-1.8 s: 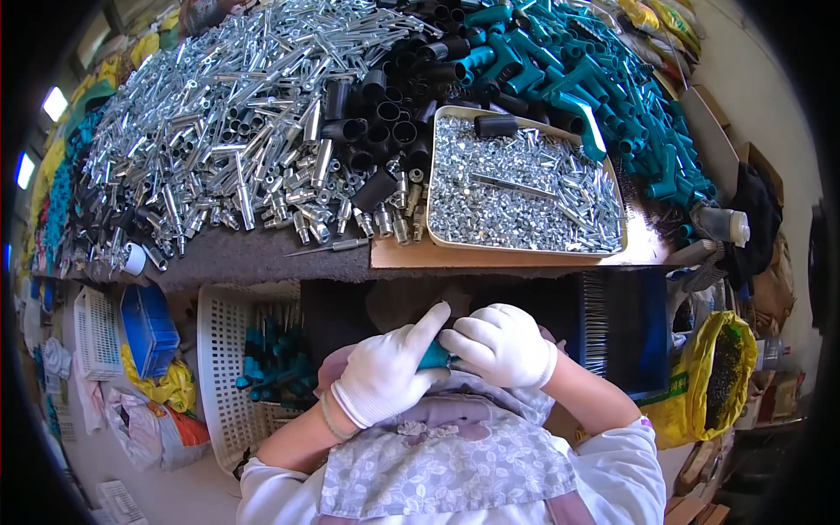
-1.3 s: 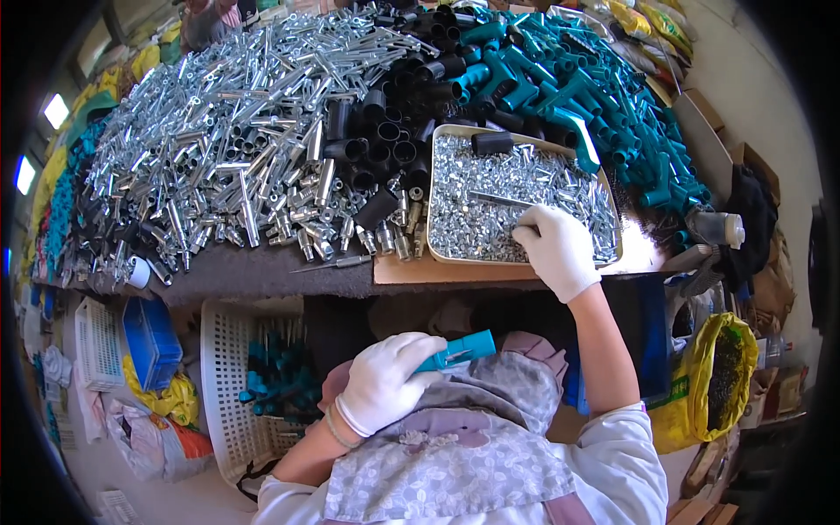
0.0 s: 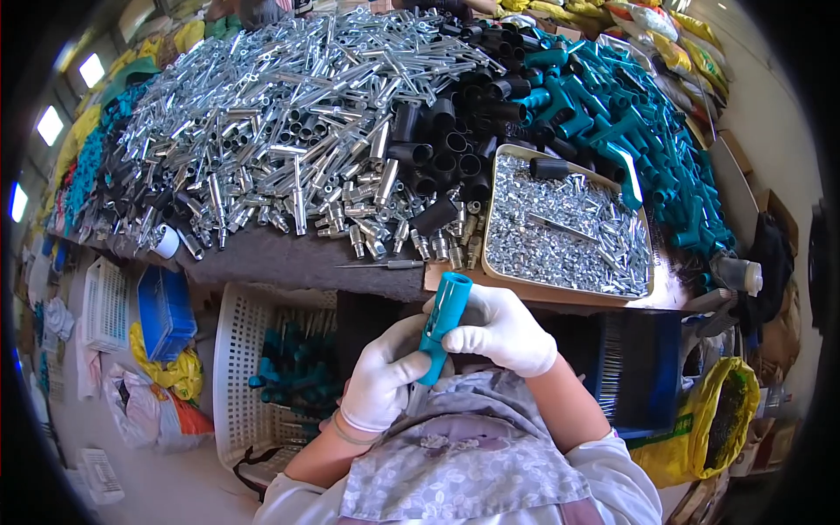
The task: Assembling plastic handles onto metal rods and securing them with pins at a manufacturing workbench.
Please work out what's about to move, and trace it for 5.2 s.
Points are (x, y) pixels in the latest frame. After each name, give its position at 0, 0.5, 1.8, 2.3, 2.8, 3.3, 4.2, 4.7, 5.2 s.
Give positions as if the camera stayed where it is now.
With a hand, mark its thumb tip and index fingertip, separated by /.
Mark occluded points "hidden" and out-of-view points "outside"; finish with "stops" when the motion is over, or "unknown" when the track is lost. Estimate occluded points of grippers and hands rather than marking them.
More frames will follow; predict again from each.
teal plastic tube with metal barrel: (444, 322) (417, 317) (490, 351) (481, 370) (474, 374) (471, 381) (449, 371) (443, 344) (425, 365)
black ribbed grip sleeve: hidden hidden (536, 301) (511, 330) (485, 371) (484, 377) (479, 362) (466, 330) (456, 347)
dark coil spring: hidden hidden hidden hidden hidden hidden hidden (504, 306) (495, 325)
teal pistol-grip handle: (622, 164) (622, 164) (622, 164) (622, 164) (622, 164) (622, 164) (622, 164) (615, 162) (559, 305)
left hand: (427, 358)/(438, 322) (412, 346)/(412, 313) (465, 376)/(468, 350) (490, 369)/(480, 357) (483, 392)/(491, 356) (488, 400)/(485, 363) (472, 391)/(473, 340) (482, 362)/(467, 310) (464, 381)/(451, 328)
right hand: (439, 347)/(428, 307) (405, 336)/(405, 303) (567, 306)/(542, 260) (521, 329)/(527, 289) (588, 357)/(582, 344) (609, 386)/(616, 385) (499, 357)/(497, 340) (616, 172)/(629, 156) (559, 331)/(577, 277)

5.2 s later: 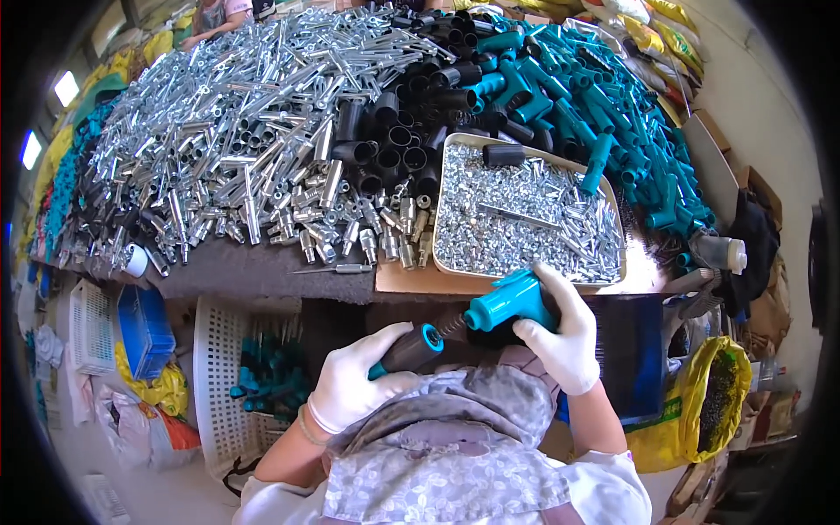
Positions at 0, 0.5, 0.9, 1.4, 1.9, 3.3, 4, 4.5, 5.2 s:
teal plastic tube with metal barrel: (381, 369) (365, 376) (372, 401) (377, 390) (353, 351) (387, 410) (432, 311) (414, 348) (440, 375)
black ribbed grip sleeve: (411, 349) (401, 364) (404, 401) (412, 388) (379, 344) (411, 406) (443, 359) hidden hidden
dark coil spring: (450, 324) (443, 353) hidden hidden hidden hidden hidden hidden hidden
teal pistol-grip handle: (518, 298) (510, 348) (508, 355) (472, 382) (466, 338) (464, 393) (451, 394) (491, 347) (524, 363)
short metal nozzle: hidden hidden hidden hidden hidden hidden hidden (353, 325) (386, 368)
left hand: (422, 384)/(405, 330) (405, 397)/(403, 344) (394, 419)/(413, 383) (393, 407)/(408, 366) (366, 360)/(365, 342) (402, 402)/(397, 387) (302, 225)/(286, 203) (338, 317)/(346, 311) (370, 381)/(376, 364)
right hand: (521, 326)/(536, 268) (494, 388)/(477, 330) (473, 405)/(442, 407) (468, 405)/(442, 377) (497, 324)/(461, 292) (452, 370)/(440, 361) (432, 332)/(415, 314) (410, 366)/(400, 318) (419, 388)/(425, 358)

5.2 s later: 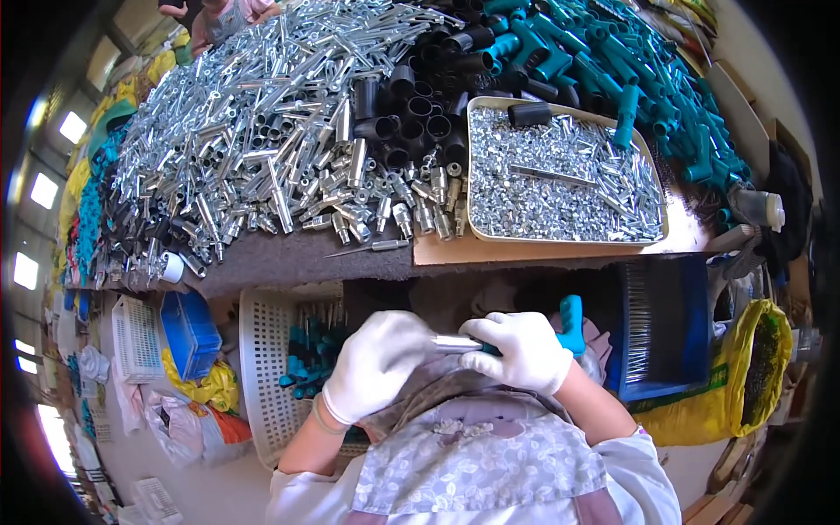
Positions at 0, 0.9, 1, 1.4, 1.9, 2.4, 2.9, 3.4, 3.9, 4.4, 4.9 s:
teal plastic tube with metal barrel: (486, 346) (488, 343) (492, 340) (555, 303) (478, 305) hidden hidden hidden hidden hidden hidden
black ribbed grip sleeve: hidden hidden hidden (497, 333) (461, 320) hidden hidden hidden hidden hidden hidden
teal pistol-grip handle: (571, 331) (576, 321) (578, 322) (440, 361) (438, 344) (474, 340) hidden hidden hidden hidden hidden
short metal nozzle: (430, 343) (430, 340) (421, 336) (636, 245) hidden hidden hidden hidden hidden hidden hidden
left hand: (415, 357)/(419, 338) (416, 353)/(425, 334) (407, 352)/(424, 343) (449, 395)/(452, 330) (448, 345)/(448, 312) (475, 346)/(469, 321) (487, 336)/(476, 312) (487, 334)/(486, 335) (486, 339)/(478, 328) (497, 344)/(495, 342) (481, 340)/(475, 326)
right hand: (465, 361)/(470, 330) (470, 361)/(475, 330) (474, 357)/(479, 327) (643, 270)/(604, 253) (471, 290)/(471, 283) (469, 313)/(469, 298) (468, 310)/(466, 294) (473, 313)/(477, 307) (462, 313)/(462, 300) (471, 308)/(470, 298) (460, 316)/(461, 306)

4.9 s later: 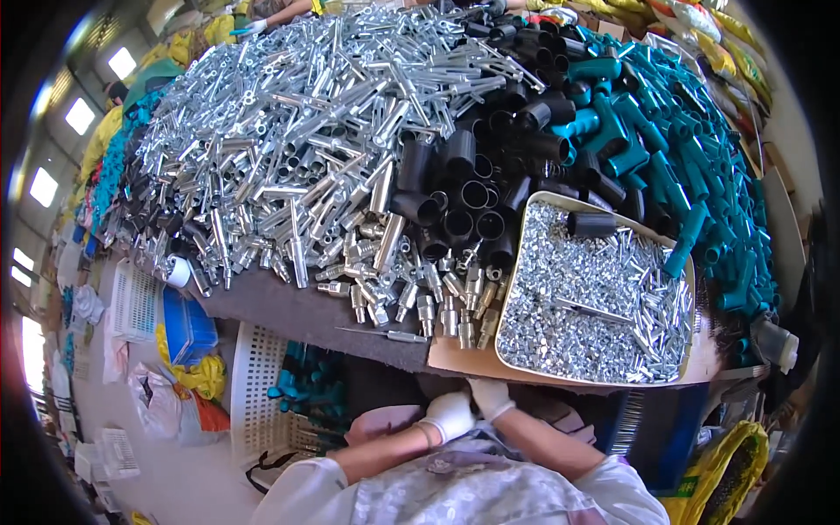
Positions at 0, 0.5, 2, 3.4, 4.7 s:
teal slotted plastic tube: (685, 239) (685, 239) (685, 239) (671, 258) (628, 267)
left hand: (476, 410)/(474, 394) (482, 397)/(479, 389) (346, 376)/(338, 365) (515, 136)/(521, 122) (379, 190)/(376, 183)
right hand: (461, 380)/(465, 368) (474, 368)/(480, 355) (506, 421)/(500, 418) (672, 226)/(690, 247) (631, 264)/(632, 221)

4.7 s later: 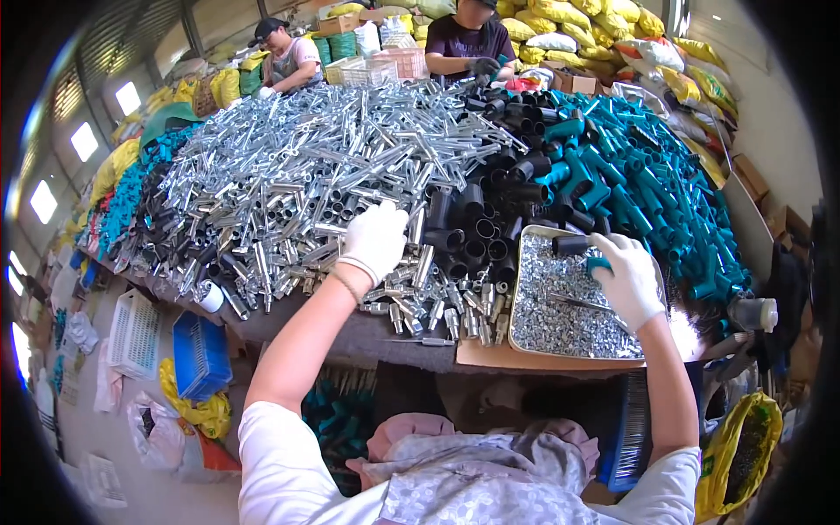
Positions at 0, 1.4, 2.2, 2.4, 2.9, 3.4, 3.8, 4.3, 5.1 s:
teal slotted plastic tube: (598, 265) (622, 261) stops
long stepped metal rod: hidden (473, 402) (479, 378) (470, 377) (473, 385) (475, 393) (473, 377) (519, 410) (506, 436)
hollow metal sleeve: hidden (522, 419) (500, 396) (496, 389) (453, 379) (450, 388) (442, 364) (538, 413) (520, 437)
short dark coil spring: hidden hidden hidden hidden hidden hidden (595, 253) (563, 419) (533, 439)
left hand: (405, 232)/(401, 226) (462, 394)/(472, 391) (494, 392)/(495, 379) (484, 391)/(486, 376) (484, 402)/(464, 366) (483, 409)/(462, 373) (459, 368)/(447, 346) (497, 413)/(506, 388) (500, 445)/(504, 428)
right hand: (602, 267)/(598, 234) (527, 431)/(536, 409) (516, 404)/(501, 394) (505, 398)/(490, 385) (550, 235)/(547, 230) (538, 207)/(538, 204) (612, 248)/(611, 238) (550, 431)/(550, 409) (629, 415)/(629, 412)

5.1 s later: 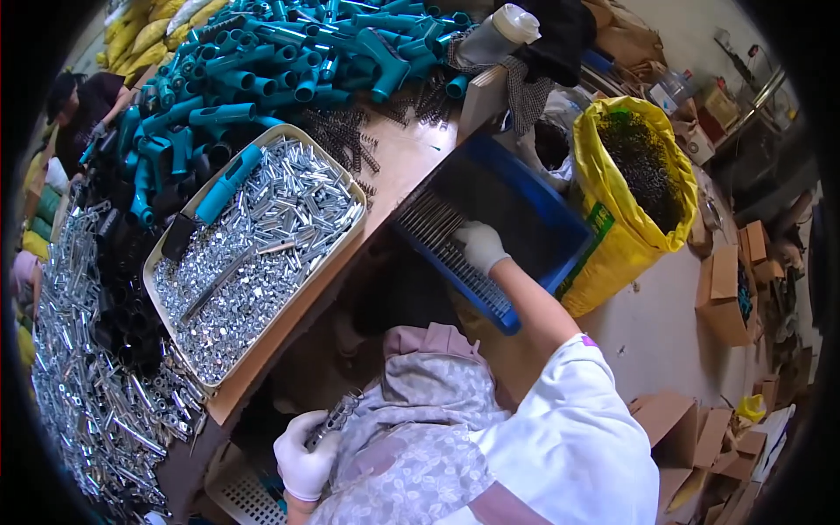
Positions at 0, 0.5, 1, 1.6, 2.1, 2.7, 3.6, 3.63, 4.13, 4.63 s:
long stepped metal rod: (331, 423) (328, 422) (323, 418) (266, 449) (266, 455) (271, 470) (286, 476) (283, 476) (278, 465) (261, 479)
hollow metal sleeve: (344, 409) (341, 408) (333, 401) (259, 425) (259, 433) (275, 450) (293, 458) (289, 456) (281, 445) (260, 461)
short dark coil spring: (358, 396) (353, 393) (342, 386) (253, 399) (252, 407) (277, 430) (298, 443) (293, 442) hidden hidden
thin metal pin with thick head: hidden hidden (443, 282) (302, 437) (304, 451) (309, 389) (297, 439) (294, 437) (283, 432) (260, 446)
left hand: (333, 436)/(321, 418) (335, 435)/(321, 417) (332, 435)/(318, 415) (278, 457)/(260, 440) (274, 460)/(260, 445) (287, 475)/(263, 462) (306, 479)/(284, 468) (302, 478)/(280, 466) (288, 470)/(267, 461) (271, 480)/(254, 475)
right hand: (460, 242)/(457, 240) (442, 237)/(439, 235) (448, 260)/(446, 247) (309, 445)/(296, 430) (310, 463)/(304, 445) (323, 385)/(321, 377) (303, 448)/(288, 428) (307, 438)/(284, 420) (317, 455)/(291, 429) (135, 169)/(138, 166)

